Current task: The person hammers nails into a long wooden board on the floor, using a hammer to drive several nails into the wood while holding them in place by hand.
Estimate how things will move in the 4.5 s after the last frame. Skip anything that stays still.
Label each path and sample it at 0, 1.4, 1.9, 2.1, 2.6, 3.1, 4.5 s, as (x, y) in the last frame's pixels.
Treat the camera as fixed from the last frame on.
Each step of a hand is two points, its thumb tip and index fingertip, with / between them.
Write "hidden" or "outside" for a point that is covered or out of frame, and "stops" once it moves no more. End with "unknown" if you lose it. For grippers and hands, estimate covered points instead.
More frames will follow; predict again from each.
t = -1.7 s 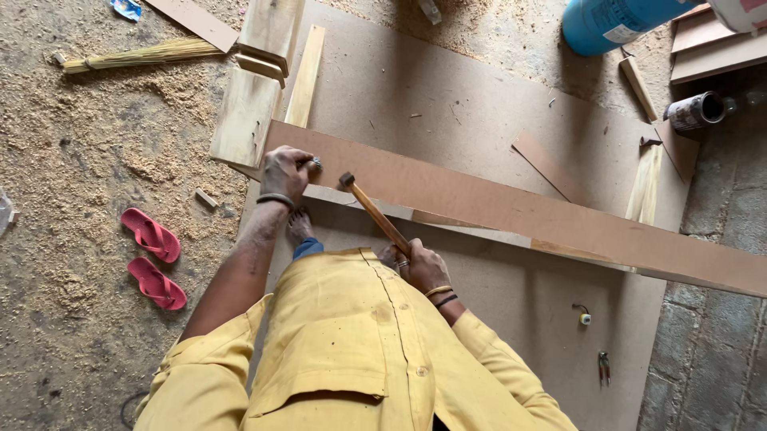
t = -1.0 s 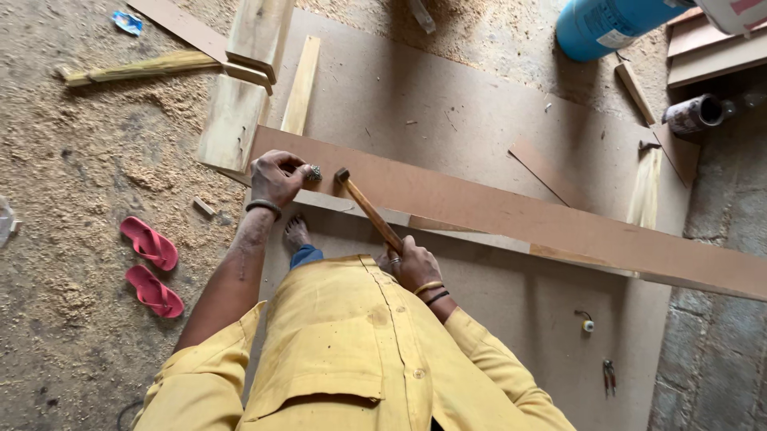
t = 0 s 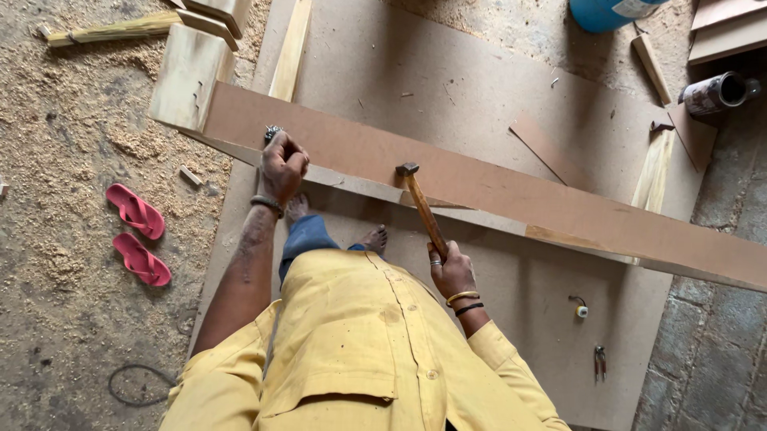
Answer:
wooden-handled hammer: (423, 212) (386, 201) (368, 201) (376, 197) (372, 189) (424, 201) (413, 203)
magnet with a cluster of nails: (272, 133) (285, 123) (314, 133) (315, 130) (307, 121) (307, 121) (362, 139)
left hand: (299, 153)/(297, 154) (299, 130)/(292, 123) (319, 134)/(322, 131) (314, 129)/(321, 123) (296, 113)/(295, 113) (366, 152)/(368, 150) (362, 131)/(355, 132)
right hand: (430, 247)/(441, 254) (385, 239)/(393, 241) (376, 237)/(390, 245) (377, 236)/(388, 239) (384, 223)/(398, 227) (425, 237)/(434, 248) (416, 236)/(426, 241)

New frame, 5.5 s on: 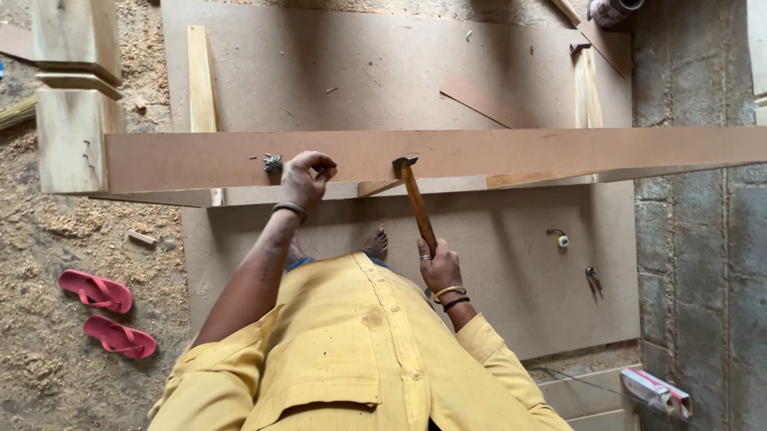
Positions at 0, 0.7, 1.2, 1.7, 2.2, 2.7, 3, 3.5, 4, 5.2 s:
wooden-handled hammer: (417, 205) (389, 213) (405, 217) (377, 211) (383, 211) (438, 202) (434, 202) (440, 204) (447, 218) (494, 220)
magnet with a cluster of nails: (273, 163) (273, 163) (284, 165) (316, 163) stops
left hand: (331, 169)/(331, 165) (353, 181)/(350, 175) (284, 161)/(280, 159) (306, 158)/(310, 153) (285, 149)/(283, 148) (306, 147)/(307, 146) (376, 171)/(376, 166) (390, 177)/(388, 171) (258, 155)/(250, 152) (451, 181)/(454, 178)
right hand: (418, 240)/(428, 252) (400, 250)/(411, 257) (406, 250)/(414, 251) (393, 244)/(406, 248) (400, 245)/(414, 253) (444, 235)/(454, 246) (444, 238)/(453, 249) (452, 242)/(458, 246) (449, 245)/(457, 251) (499, 254)/(504, 263)

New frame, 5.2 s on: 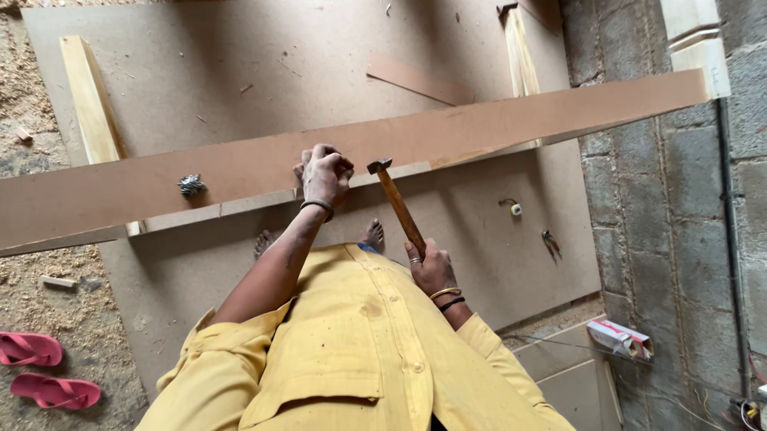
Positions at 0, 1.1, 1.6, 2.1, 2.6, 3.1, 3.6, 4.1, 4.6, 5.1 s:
wooden-handled hammer: (398, 207) (368, 204) (394, 205) (377, 208) (436, 200) (426, 200) (438, 221) (410, 210) (403, 205) (461, 193)
magnet with a cluster of nails: (191, 184) (202, 178) (315, 167) (323, 178) (323, 178) (323, 178) (321, 180) (359, 170) (374, 178) (374, 178)
left hand: (346, 172)/(347, 169) (218, 174)/(209, 170) (307, 157)/(306, 158) (293, 157)/(288, 156) (369, 175)/(367, 171) (377, 174)/(375, 169) (293, 176)/(288, 172) (341, 166)/(329, 168) (319, 149)/(311, 156) (388, 175)/(386, 172)
right hand: (406, 243)/(416, 250) (382, 241)/(395, 246) (405, 242)/(415, 242) (403, 237)/(418, 236) (446, 234)/(456, 242) (443, 237)/(451, 239) (442, 245)/(448, 241) (427, 243)/(440, 245) (428, 228)/(441, 224) (476, 222)/(486, 224)

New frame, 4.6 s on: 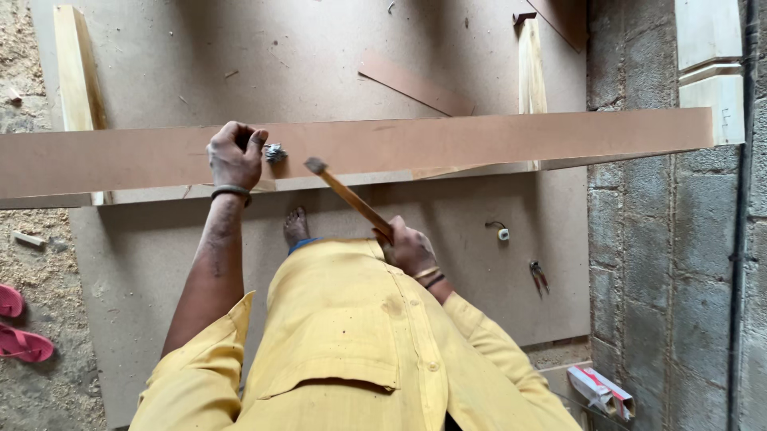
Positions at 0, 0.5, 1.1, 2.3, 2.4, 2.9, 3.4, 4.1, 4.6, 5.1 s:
wooden-handled hammer: (354, 201) (421, 197) (406, 200) (394, 203) (399, 198) (470, 196) (446, 202) (450, 205) (443, 197) (454, 195)
magnet with a cluster of nails: (274, 152) (274, 152) (274, 152) (319, 158) (316, 156) (316, 156) (316, 156) (346, 155) (375, 158) (375, 158)
left hand: (265, 127)/(256, 133) (342, 167)/(340, 163) (352, 180)/(346, 167) (317, 150)/(309, 151) (309, 147)/(303, 144) (378, 169)/(378, 165) (403, 179)/(400, 173) (338, 153)/(333, 147) (320, 131)/(318, 128) (360, 151)/(360, 149)
right hand: (376, 229)/(393, 227) (432, 231)/(444, 234) (426, 236)/(434, 234) (418, 233)/(433, 229) (423, 229)/(439, 227) (481, 231)/(492, 235) (465, 234)/(478, 235) (462, 234)/(473, 235) (459, 230)/(472, 233) (467, 233)/(477, 234)

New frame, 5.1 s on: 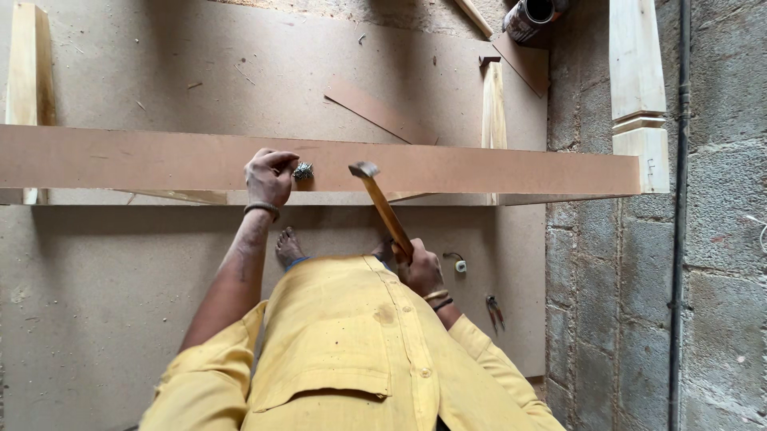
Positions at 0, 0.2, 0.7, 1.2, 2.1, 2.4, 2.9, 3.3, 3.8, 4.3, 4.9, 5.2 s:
wooden-handled hammer: (385, 211) (370, 214) (427, 220) (420, 225) (409, 214) (414, 208) (450, 215) (448, 214) (442, 227) (447, 217) (428, 209) (461, 216)
magnet with a cluster of nails: (302, 171) (302, 171) (302, 171) (302, 171) (351, 154) (353, 153) (339, 156) (339, 156) (339, 156) (398, 162) (366, 161) (366, 161)
left hand: (291, 158)/(291, 155) (293, 153)/(294, 146) (375, 184)/(376, 179) (381, 188)/(382, 183) (349, 149)/(342, 152) (345, 144)/(338, 146) (382, 166)/(384, 162) (401, 183)/(402, 177) (372, 174)/(370, 165) (388, 158)/(382, 159) (354, 155)/(356, 147) (402, 176)/(403, 172)
right hand: (393, 249)/(405, 251) (390, 249)/(405, 249) (429, 256)/(437, 264) (424, 264)/(433, 267) (420, 249)/(432, 253) (425, 244)/(436, 245) (456, 250)/(465, 256) (458, 254)/(466, 256) (453, 259)/(463, 261) (458, 256)/(467, 258) (449, 242)/(462, 244) (475, 251)/(485, 252)

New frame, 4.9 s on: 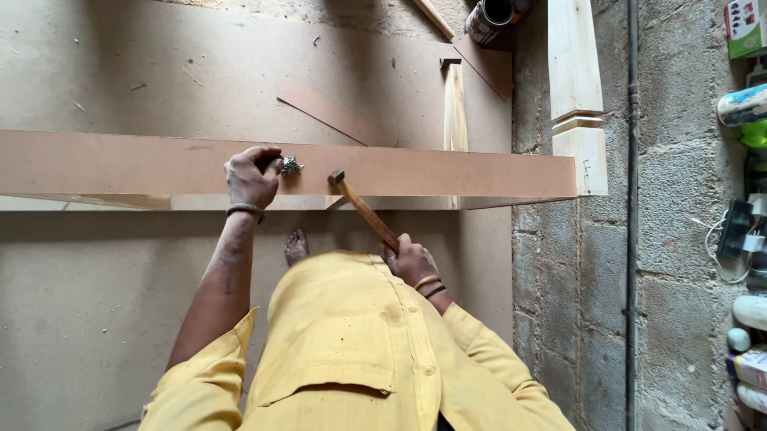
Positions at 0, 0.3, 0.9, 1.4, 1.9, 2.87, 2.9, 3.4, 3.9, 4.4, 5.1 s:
wooden-handled hammer: (364, 212) (400, 218) (413, 222) (432, 220) (407, 218) (473, 228) (475, 228) (464, 233) (473, 240) (459, 236) (504, 244)
magnet with a cluster of nails: (289, 166) (289, 166) (289, 166) (310, 164) (368, 170) (412, 186) stops
left hand: (278, 159)/(279, 151) (333, 179)/(333, 175) (374, 194)/(373, 190) (304, 161)/(298, 159) (351, 165)/(347, 165) (337, 159)/(337, 166) (349, 164)/(347, 172) (415, 203)/(412, 196) (419, 206)/(419, 196) (413, 206)/(416, 186) (419, 185)/(414, 187)
right hand: (385, 246)/(401, 247) (414, 254)/(426, 255) (425, 258)/(437, 262) (434, 257)/(443, 259) (424, 253)/(436, 256) (477, 262)/(486, 267) (479, 261)/(488, 267) (476, 272)/(483, 274) (478, 273)/(484, 275) (469, 269)/(479, 273) (499, 273)/(506, 275)

